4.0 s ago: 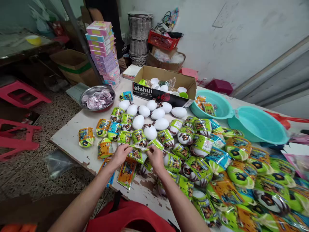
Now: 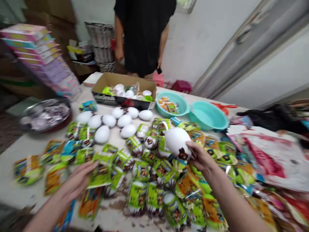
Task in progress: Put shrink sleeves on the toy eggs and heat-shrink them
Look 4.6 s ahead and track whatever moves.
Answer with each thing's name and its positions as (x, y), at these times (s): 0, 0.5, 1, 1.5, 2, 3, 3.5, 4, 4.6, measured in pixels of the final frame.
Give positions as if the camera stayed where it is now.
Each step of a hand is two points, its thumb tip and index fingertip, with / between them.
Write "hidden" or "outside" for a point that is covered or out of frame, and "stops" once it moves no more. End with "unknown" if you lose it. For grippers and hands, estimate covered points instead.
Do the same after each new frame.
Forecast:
white toy egg: (178, 143) (112, 218) outside outside outside outside (95, 230) (115, 141) (101, 150)
green shrink sleeve: hidden (93, 196) (93, 198) outside (100, 231) outside (96, 225) (115, 139) (101, 149)
orange shrink sleeve: (91, 201) (91, 201) (91, 201) (91, 201) (91, 201) (91, 201) (91, 201) (91, 201) (79, 201)
right hand: (183, 140)/(177, 138) (120, 212)/(117, 186) (103, 228)/(109, 191) outside/(111, 217) outside/(111, 214) outside/(105, 222) outside/(105, 214) (113, 142)/(120, 140) (101, 166)/(107, 156)

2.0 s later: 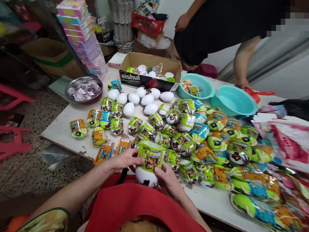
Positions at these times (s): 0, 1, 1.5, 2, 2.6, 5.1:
white toy egg: (147, 175) (145, 166) (145, 158) (143, 114) (135, 118) (135, 118)
green shrink sleeve: (151, 157) (145, 167) (145, 156) (143, 113) (135, 117) (135, 117)
orange shrink sleeve: (124, 147) (124, 147) (124, 147) (124, 147) (116, 153) (95, 155)
left hand: (145, 162)/(148, 158) (141, 173)/(146, 161) (142, 163)/(146, 155) (118, 149)/(117, 151) (114, 150)/(113, 151) (106, 156)/(106, 160)
right hand: (154, 168)/(150, 155) (149, 173)/(145, 159) (146, 165)/(144, 156) (141, 115)/(145, 116) (136, 129)/(139, 124) (115, 161)/(118, 156)

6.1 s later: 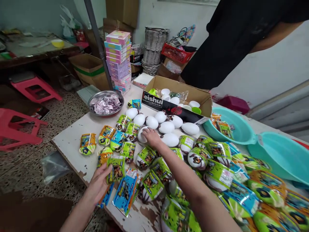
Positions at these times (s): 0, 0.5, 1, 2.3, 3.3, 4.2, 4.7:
white toy egg: (143, 134) (180, 125) hidden (143, 206) (150, 213) (163, 202) (150, 215)
green shrink sleeve: (116, 169) (125, 169) (134, 168) (130, 186) (134, 180) (136, 175) (137, 188)
right hand: (148, 139)/(142, 134) (176, 132)/(189, 121) unknown

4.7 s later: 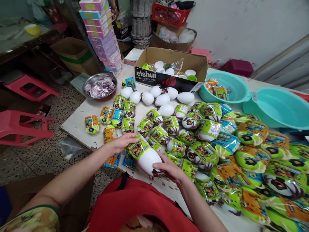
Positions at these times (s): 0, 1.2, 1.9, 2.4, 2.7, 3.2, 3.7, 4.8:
white toy egg: (150, 161) (149, 163) (150, 174) (152, 160) (140, 114) (143, 110) stops
green shrink sleeve: (138, 147) (149, 149) (151, 166) (152, 159) (140, 113) (143, 109) stops
blue shrink sleeve: (129, 160) (129, 160) (129, 160) (129, 160) (129, 160) (129, 160) (131, 153) (110, 152)
left hand: (142, 141)/(145, 141) (141, 143)/(144, 141) (147, 173)/(151, 164) (149, 166)/(151, 153) (144, 119)/(137, 112) (141, 115)/(136, 113) (128, 148)/(126, 150) (124, 148)/(123, 148)
right hand: (154, 164)/(149, 151) (155, 163)/(150, 150) (157, 175)/(152, 162) (154, 164)/(152, 155) (163, 131)/(163, 127) (185, 112)/(189, 107) (130, 164)/(131, 157) (134, 165)/(133, 154)

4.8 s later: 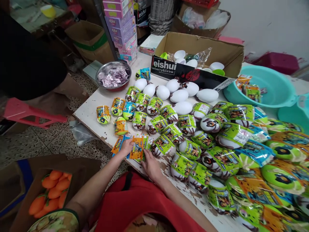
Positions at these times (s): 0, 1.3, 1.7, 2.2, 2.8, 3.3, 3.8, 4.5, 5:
white toy egg: (183, 108) (183, 108) (183, 108) (183, 107) (193, 113) (169, 150) (164, 148) (159, 171) (156, 163)
green shrink sleeve: hidden (139, 153) (152, 141) (148, 125) (152, 128) (158, 135) (163, 137) (160, 160) (155, 163)
left hand: (134, 142)/(132, 142) (140, 142)/(136, 147) (149, 133)/(143, 138) (146, 120)/(144, 118) (152, 119)/(151, 117) (168, 130)/(167, 132) (169, 132)/(167, 125) (161, 170)/(166, 159) (155, 177)/(160, 161)
right hand: (143, 161)/(143, 150) (144, 148)/(143, 149) (158, 137)/(159, 143) (179, 114)/(180, 109) (194, 112)/(201, 103) (183, 154)/(174, 141) (171, 158)/(169, 136) (169, 173)/(164, 154) (163, 178)/(159, 161)

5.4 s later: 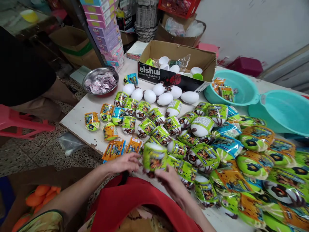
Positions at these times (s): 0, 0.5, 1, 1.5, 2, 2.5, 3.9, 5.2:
white toy egg: (154, 159) (181, 131) (185, 135) stops
green shrink sleeve: (154, 159) (181, 130) (185, 134) stops
green shrink sleeve: hidden hidden hidden (133, 153) (132, 152) (130, 152) (141, 145) (128, 123)
orange shrink sleeve: (135, 146) (134, 152) (136, 152) (116, 151) (112, 151) stops
left hand: (139, 165)/(141, 157) (131, 146)/(128, 149) (131, 145)/(131, 148) (114, 145)/(113, 144) (131, 145)/(129, 145) (128, 146)/(126, 145) (137, 135)/(133, 141) (124, 123)/(121, 121)
right hand: (157, 168)/(155, 159) (199, 132)/(201, 128) (298, 103)/(304, 104) (134, 172)/(133, 166) (133, 167)/(133, 158) (133, 165)/(131, 154) (143, 139)/(146, 145) (170, 96)/(170, 96)

